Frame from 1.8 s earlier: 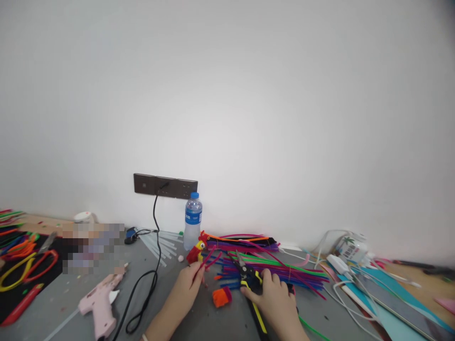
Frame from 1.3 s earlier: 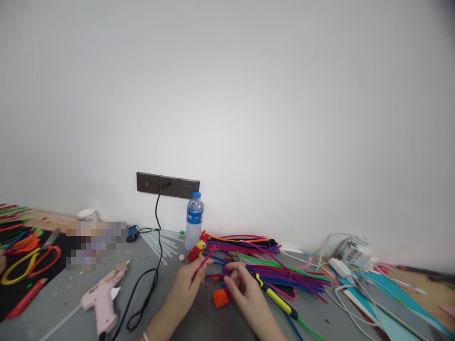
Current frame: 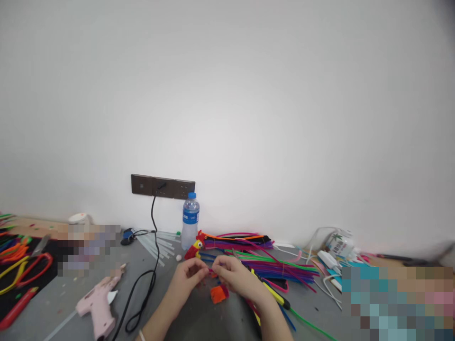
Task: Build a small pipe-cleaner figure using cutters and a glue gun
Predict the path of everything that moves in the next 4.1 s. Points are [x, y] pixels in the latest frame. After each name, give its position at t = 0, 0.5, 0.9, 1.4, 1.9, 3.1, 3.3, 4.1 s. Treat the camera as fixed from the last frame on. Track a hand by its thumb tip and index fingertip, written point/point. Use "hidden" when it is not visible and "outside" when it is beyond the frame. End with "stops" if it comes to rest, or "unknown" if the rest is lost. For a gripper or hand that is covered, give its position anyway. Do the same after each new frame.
magenta pipe cleaner: [210, 270] [209, 273] [212, 274] [199, 262] [199, 258] [198, 259] [192, 262] [207, 266]
left hand: [210, 268]/[207, 274] [210, 273]/[207, 281] [212, 279]/[207, 286] [195, 255]/[198, 259] [195, 255]/[196, 257] [194, 254]/[195, 258] [190, 254]/[192, 258] [207, 268]/[204, 274]
right hand: [210, 265]/[216, 275] [208, 267]/[213, 273] [211, 263]/[214, 268] [199, 262]/[203, 272] [201, 260]/[204, 269] [203, 262]/[205, 267] [191, 268]/[196, 273] [215, 267]/[213, 271]

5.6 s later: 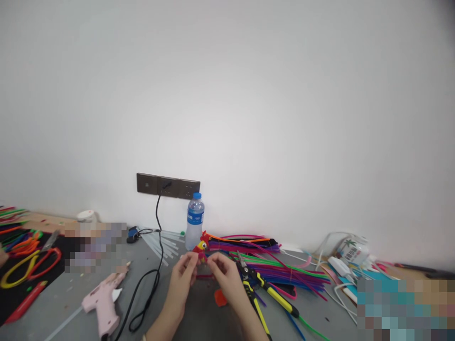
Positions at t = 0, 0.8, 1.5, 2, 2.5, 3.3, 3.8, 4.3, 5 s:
magenta pipe cleaner: [203, 260] [212, 277] [196, 268] [209, 270] [210, 272] [200, 268] [208, 281] [210, 275] [201, 263]
left hand: [198, 254]/[200, 261] [213, 280]/[207, 288] [198, 255]/[195, 268] [207, 269]/[203, 275] [210, 272]/[205, 283] [199, 256]/[192, 270] [212, 276]/[207, 288] [211, 272]/[205, 282] [202, 260]/[201, 266]
right hand: [207, 260]/[208, 269] [217, 274]/[219, 279] [193, 271]/[197, 279] [213, 270]/[212, 279] [212, 269]/[212, 277] [196, 269]/[201, 283] [214, 275]/[214, 285] [212, 272]/[216, 281] [197, 266]/[200, 275]

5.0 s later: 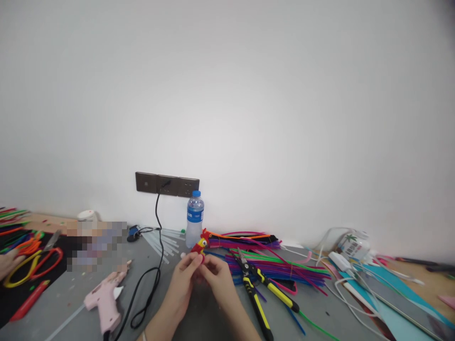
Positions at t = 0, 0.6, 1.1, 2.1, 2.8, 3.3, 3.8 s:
magenta pipe cleaner: [201, 260] [201, 262] [204, 265] [202, 261] [208, 262] [207, 262] [209, 267]
left hand: [202, 257]/[201, 263] [199, 255]/[202, 253] [205, 264]/[205, 264] [202, 259]/[197, 266] [204, 260]/[205, 264] [206, 260]/[204, 264] [209, 264]/[209, 271]
right hand: [197, 263]/[201, 272] [198, 270]/[205, 276] [206, 266]/[209, 273] [206, 263]/[204, 261] [206, 265]/[209, 262] [207, 261]/[209, 260] [208, 268]/[212, 266]

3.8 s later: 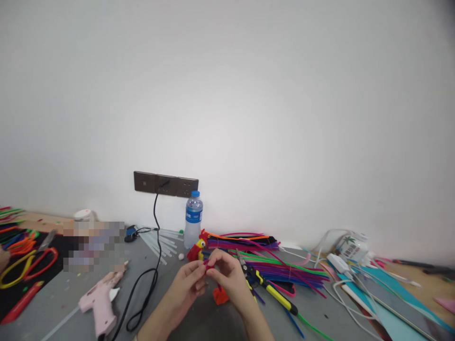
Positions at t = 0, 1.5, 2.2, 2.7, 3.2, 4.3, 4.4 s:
left hand: [207, 265]/[207, 273] [206, 267]/[205, 259] [204, 264]/[201, 256] [206, 265]/[200, 256] [206, 265]/[203, 258] [209, 273]/[203, 280] [212, 278]/[206, 284]
right hand: [207, 270]/[210, 267] [210, 260]/[209, 262] [209, 263]/[208, 270] [209, 262]/[207, 261] [210, 263]/[210, 267] [208, 267]/[211, 274] [208, 270]/[212, 277]

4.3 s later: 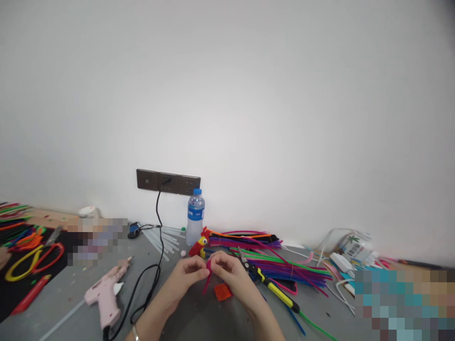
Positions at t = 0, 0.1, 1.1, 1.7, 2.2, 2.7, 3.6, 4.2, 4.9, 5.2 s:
magenta pipe cleaner: [209, 267] [212, 271] [210, 262] [208, 264] [208, 269] [209, 265] [209, 252] [206, 264] stops
left hand: [211, 270]/[206, 276] [214, 275]/[208, 281] [209, 261]/[206, 268] [207, 259]/[205, 268] [209, 264]/[209, 277] [208, 262]/[205, 271] [203, 256]/[202, 263] [203, 253]/[203, 261] [206, 259]/[200, 271] [203, 257]/[198, 267]
right hand: [210, 265]/[213, 272] [211, 267]/[214, 274] [213, 257]/[211, 267] [210, 262]/[213, 272] [207, 268]/[210, 275] [210, 264]/[211, 269] [208, 255]/[206, 257] [205, 259]/[209, 269] [199, 271]/[202, 275] [206, 264]/[208, 271]

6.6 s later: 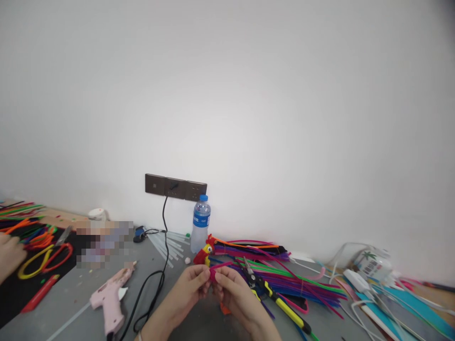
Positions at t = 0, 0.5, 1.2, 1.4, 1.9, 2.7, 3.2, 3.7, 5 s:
magenta pipe cleaner: [213, 273] [213, 267] [217, 282] [213, 272] [212, 273] [210, 276] [205, 261] [208, 266] [206, 266]
left hand: [211, 270]/[206, 286] [211, 271]/[209, 276] [217, 283]/[212, 291] [212, 271]/[209, 280] [210, 267]/[208, 276] [208, 264]/[203, 278] [202, 261]/[201, 262] [203, 259]/[206, 260] [202, 260]/[202, 267]
right hand: [215, 273]/[216, 283] [216, 268]/[216, 274] [217, 282]/[218, 289] [214, 278]/[213, 275] [215, 274]/[214, 279] [214, 281]/[215, 284] [209, 264]/[207, 270] [211, 265]/[211, 274] [213, 267]/[211, 272]

